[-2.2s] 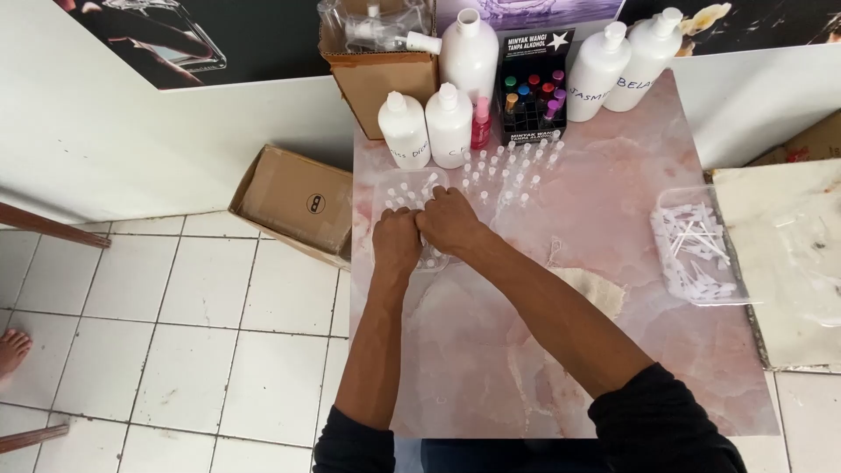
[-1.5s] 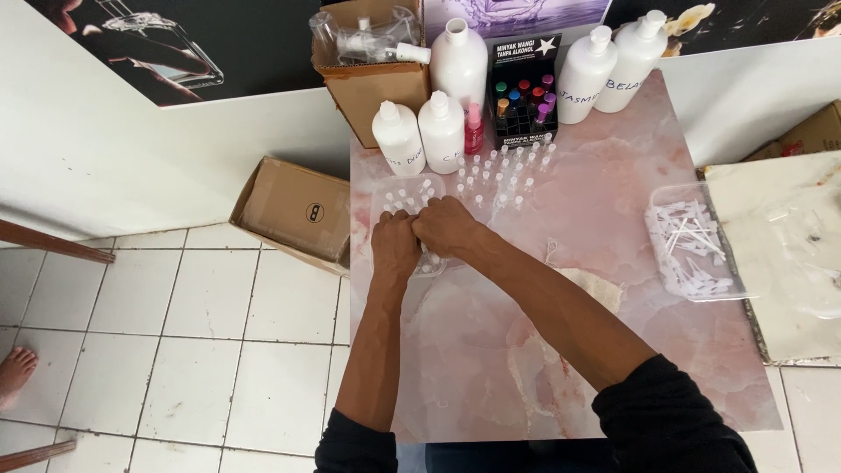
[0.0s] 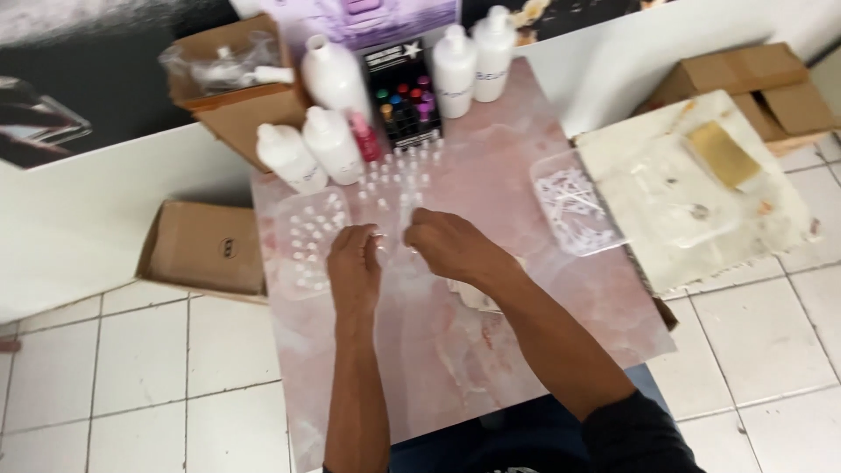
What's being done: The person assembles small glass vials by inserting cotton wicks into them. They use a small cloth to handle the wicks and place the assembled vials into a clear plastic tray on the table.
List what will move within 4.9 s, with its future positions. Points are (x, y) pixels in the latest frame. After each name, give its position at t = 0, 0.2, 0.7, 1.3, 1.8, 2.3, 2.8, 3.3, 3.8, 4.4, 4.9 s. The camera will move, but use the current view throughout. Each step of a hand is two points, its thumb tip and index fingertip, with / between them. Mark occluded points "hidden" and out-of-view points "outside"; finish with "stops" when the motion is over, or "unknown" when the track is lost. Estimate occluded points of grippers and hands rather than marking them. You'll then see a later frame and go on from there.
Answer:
small clear glass vial: (378, 242) (454, 241) (573, 217) hidden hidden hidden (581, 222) (492, 239) (435, 259) (436, 263) (438, 267)
small white vial cap: (410, 248) (483, 247) (615, 220) hidden hidden hidden hidden hidden hidden hidden hidden
small cream cloth: (476, 294) (476, 294) (476, 294) (476, 294) (476, 294) (476, 294) (476, 294) (476, 294) (484, 287) (494, 278) (457, 251)
left hand: (377, 237)/(377, 230) (452, 232)/(453, 226) (574, 215)/(573, 211) (578, 224)/(580, 218) (583, 232)/(582, 223) (579, 238)/(585, 219) (593, 229)/(601, 207) (509, 237)/(512, 221) (449, 254)/(438, 241) (447, 257)/(438, 246) (450, 259)/(445, 251)
right hand: (423, 245)/(417, 252) (488, 248)/(488, 251) (624, 223)/(618, 216) (616, 226)/(606, 223) (607, 235)/(598, 227) (612, 234)/(603, 213) (597, 223)/(601, 208) (512, 224)/(507, 216) (492, 259)/(483, 259) (497, 272)/(503, 263) (444, 253)/(448, 252)

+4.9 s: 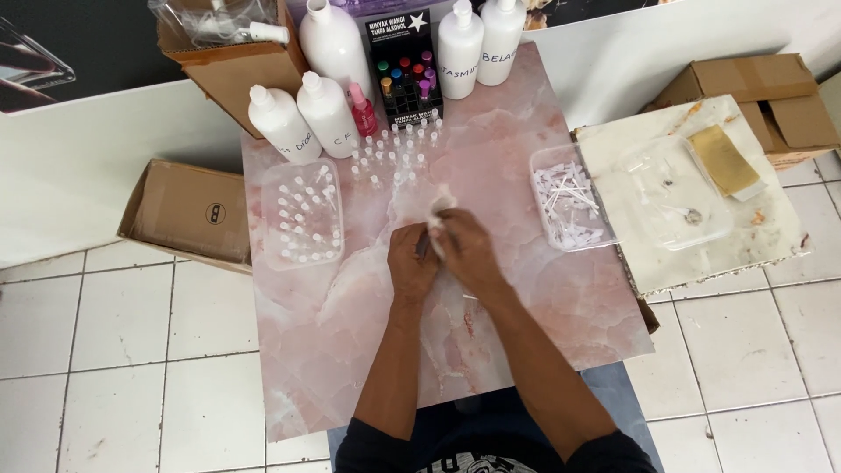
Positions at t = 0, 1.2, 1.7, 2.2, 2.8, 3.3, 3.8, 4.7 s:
small cream cloth: (440, 226) (444, 245) (474, 229) (432, 237) (434, 248) (479, 239) (441, 240) (433, 236)
left hand: (435, 236)/(431, 228) (438, 236)/(438, 231) (436, 235)/(433, 220) (435, 236)/(436, 227) (423, 231)/(414, 222) (432, 232)/(421, 224) (429, 236)/(427, 226) (432, 237)/(429, 227)
right hand: (428, 228)/(432, 228) (434, 231)/(440, 230) (498, 216)/(488, 223) (428, 225)/(433, 224) (441, 240)/(434, 241) (487, 211)/(483, 209) (449, 217)/(447, 212) (429, 231)/(429, 223)

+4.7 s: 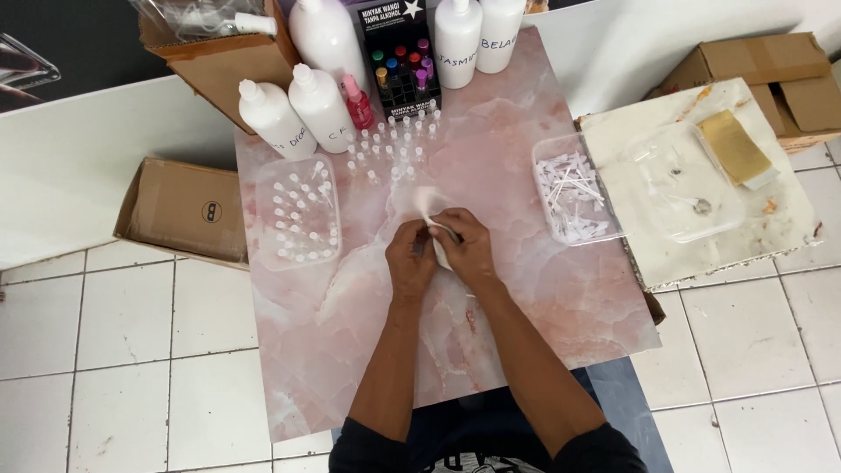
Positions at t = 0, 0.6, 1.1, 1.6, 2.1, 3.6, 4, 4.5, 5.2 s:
small cream cloth: (435, 233) (461, 229) (480, 237) (440, 231) (441, 242) (485, 232) (433, 266) (441, 266) (442, 254)
right hand: (430, 227)/(430, 218) (471, 211)/(465, 205) (513, 207)/(497, 215) (441, 235)/(436, 228) (438, 230)/(447, 243) (478, 221)/(478, 215) (435, 246)/(434, 230) (442, 242)/(439, 232) (442, 232)/(444, 230)

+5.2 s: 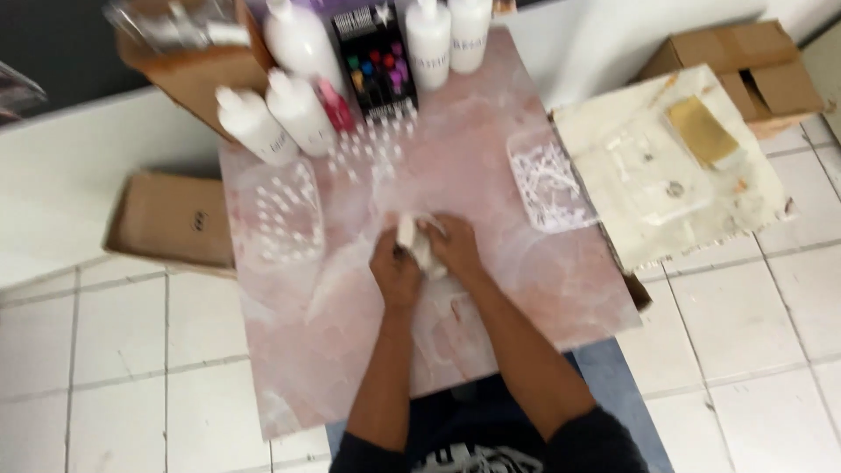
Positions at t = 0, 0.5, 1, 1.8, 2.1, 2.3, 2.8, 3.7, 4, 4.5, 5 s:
small cream cloth: (420, 243) (466, 205) (470, 198) stops
white cotton swab: (468, 294) (468, 294) (468, 294) (448, 222) (418, 223) (419, 227) (416, 238) (414, 242) (413, 236) (420, 241) (424, 227)
right hand: (422, 223)/(425, 222) (469, 224)/(474, 206) (460, 239)/(462, 227) (449, 226)/(449, 209) (429, 209)/(426, 202) (429, 215)/(427, 209) (428, 235)/(425, 237) (425, 236)/(420, 240) (428, 233)/(421, 233) (428, 236)/(421, 238) (434, 225)/(435, 220)

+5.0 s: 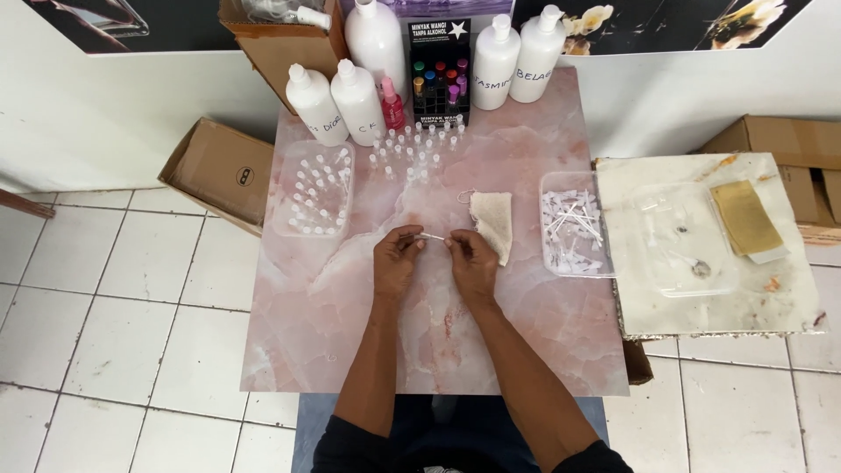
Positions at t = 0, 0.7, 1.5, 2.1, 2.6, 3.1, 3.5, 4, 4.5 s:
white cotton swab: (435, 236) (440, 241) (429, 243) (435, 239) (437, 241) (436, 242) (438, 240) (429, 222) (431, 219)
right hand: (447, 238)/(450, 234) (450, 236)/(449, 236) (447, 241)/(437, 238) (451, 234)/(447, 236) (450, 236)/(447, 241) (448, 237)/(448, 245) (453, 235)/(450, 239) (442, 221)/(437, 215) (445, 214)/(446, 209)

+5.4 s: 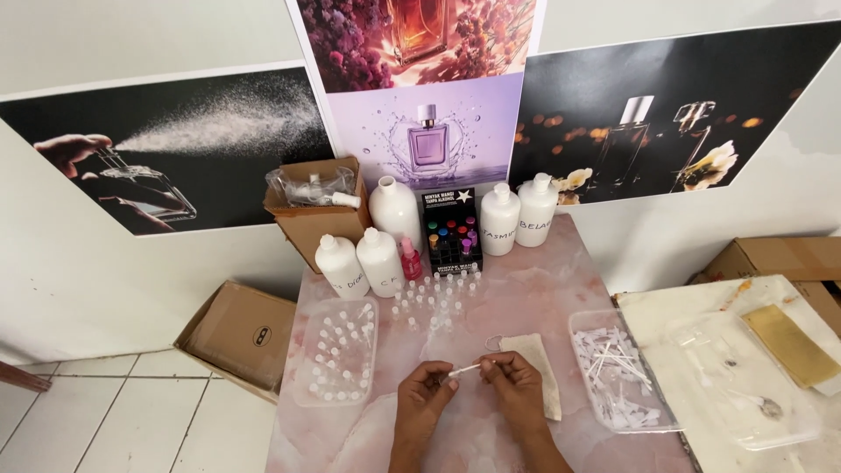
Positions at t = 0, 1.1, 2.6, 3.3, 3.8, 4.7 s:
white cotton swab: (467, 368) (469, 372) (474, 364) (451, 376) (453, 372) (470, 364)
left hand: (458, 382)/(454, 369) (455, 375)/(459, 372) (462, 379)/(453, 365) (449, 371)/(440, 357) (451, 376)/(439, 351) (466, 380)/(460, 357)
right hand: (483, 364)/(483, 361) (477, 368)/(482, 366) (492, 354)/(480, 349) (454, 389)/(450, 382) (466, 374)/(461, 376) (475, 362)/(472, 358)

